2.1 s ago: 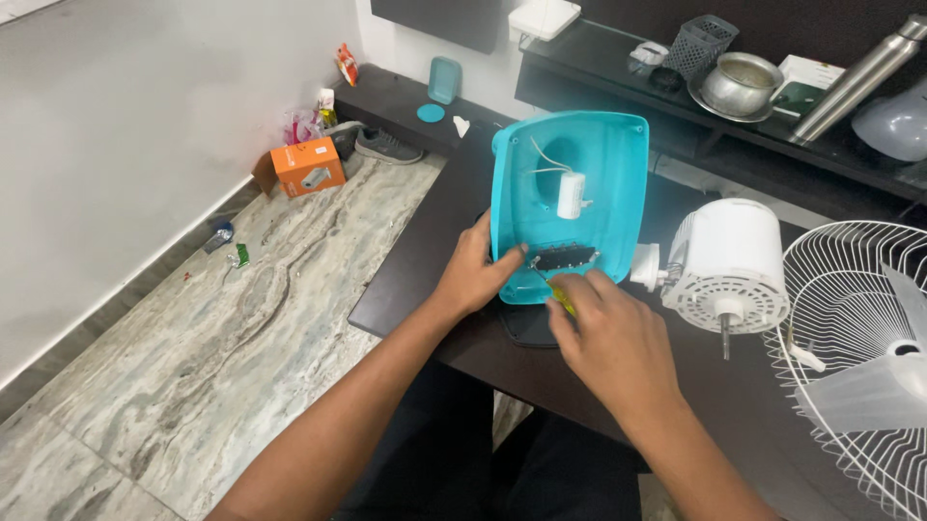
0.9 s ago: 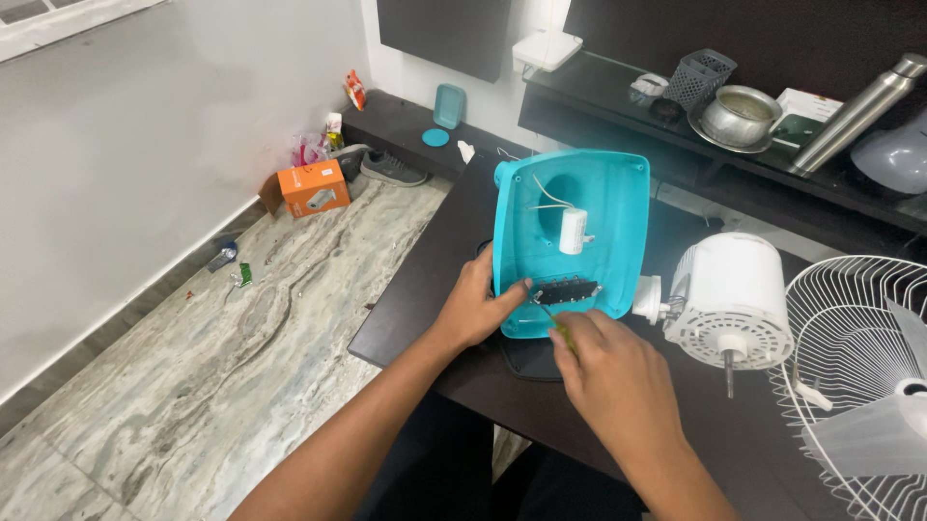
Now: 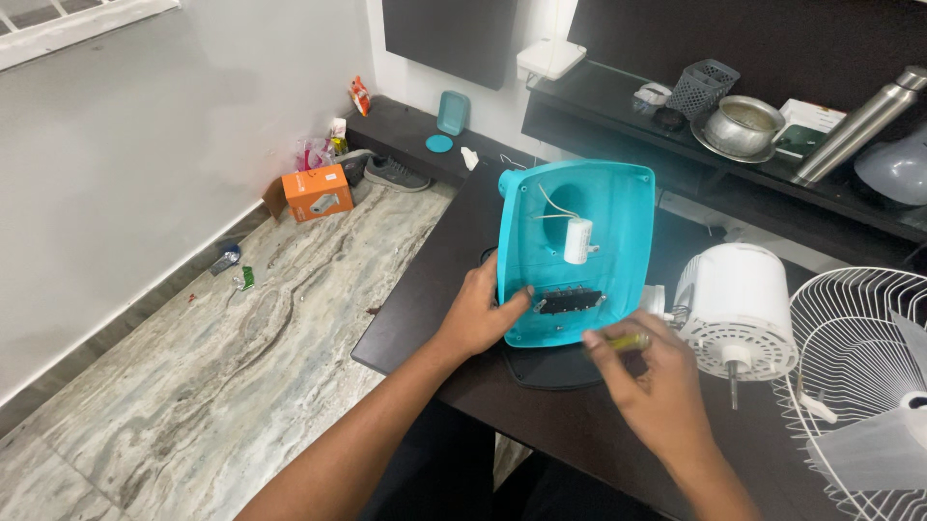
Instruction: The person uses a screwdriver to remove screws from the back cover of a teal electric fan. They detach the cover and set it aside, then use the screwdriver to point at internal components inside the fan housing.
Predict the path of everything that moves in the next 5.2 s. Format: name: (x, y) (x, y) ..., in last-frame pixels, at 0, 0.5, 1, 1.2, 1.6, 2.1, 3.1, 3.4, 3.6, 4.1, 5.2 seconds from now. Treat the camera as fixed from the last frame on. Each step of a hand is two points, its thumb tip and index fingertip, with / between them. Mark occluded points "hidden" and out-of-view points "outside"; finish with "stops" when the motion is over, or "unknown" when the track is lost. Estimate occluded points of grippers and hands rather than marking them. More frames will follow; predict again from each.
teal plastic fan base housing: (575, 252) (574, 253) (575, 253) (571, 256) (545, 237) (560, 241) stops
yellow-handled screwdriver: (626, 343) (573, 357) (570, 354) (574, 370) (612, 381) (651, 369) (626, 342) (625, 343) (625, 343) (623, 341) (602, 327)
small silver screw: (558, 329) (560, 321) hidden hidden hidden (576, 379) stops
left hand: (527, 290)/(528, 262) (527, 290)/(526, 262) (528, 291)/(528, 259) (520, 287)/(520, 257) (504, 276)/(504, 242) (503, 274)/(462, 208) (550, 320)/(543, 271) (542, 315)/(540, 278) (541, 313)/(538, 279) (539, 315)/(533, 284) (539, 316)/(533, 286)
right hand: (591, 340)/(595, 340) (552, 362)/(558, 320) (563, 363)/(553, 335) (568, 364)/(556, 345) (585, 375)/(584, 352) (626, 355)/(622, 348) (614, 336)/(619, 319) (613, 336)/(618, 320) (611, 335)/(618, 320) (610, 333)/(613, 318) (587, 328)/(605, 311)

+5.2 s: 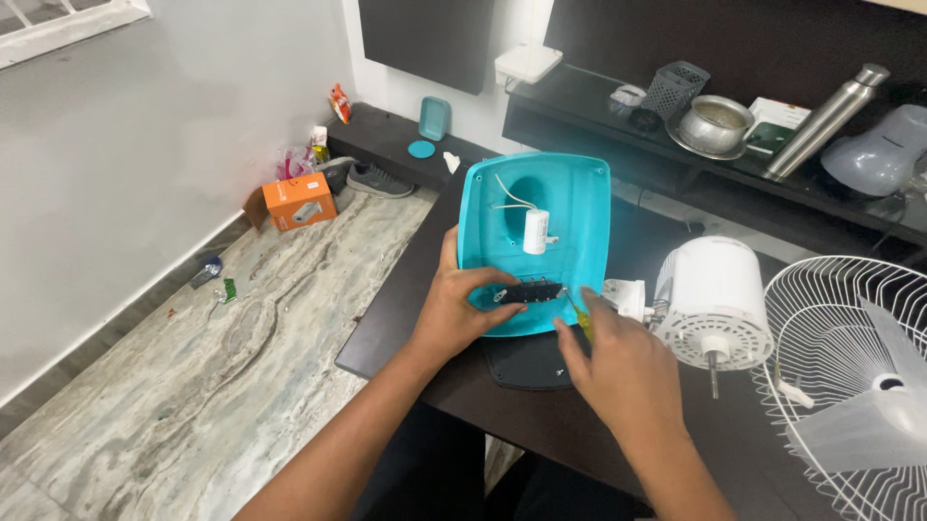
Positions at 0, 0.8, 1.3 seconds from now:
yellow-handled screwdriver: (584, 321) (600, 325) (602, 326)
right hand: (569, 323)/(586, 306) (589, 315)/(597, 314) (588, 320)/(599, 311)

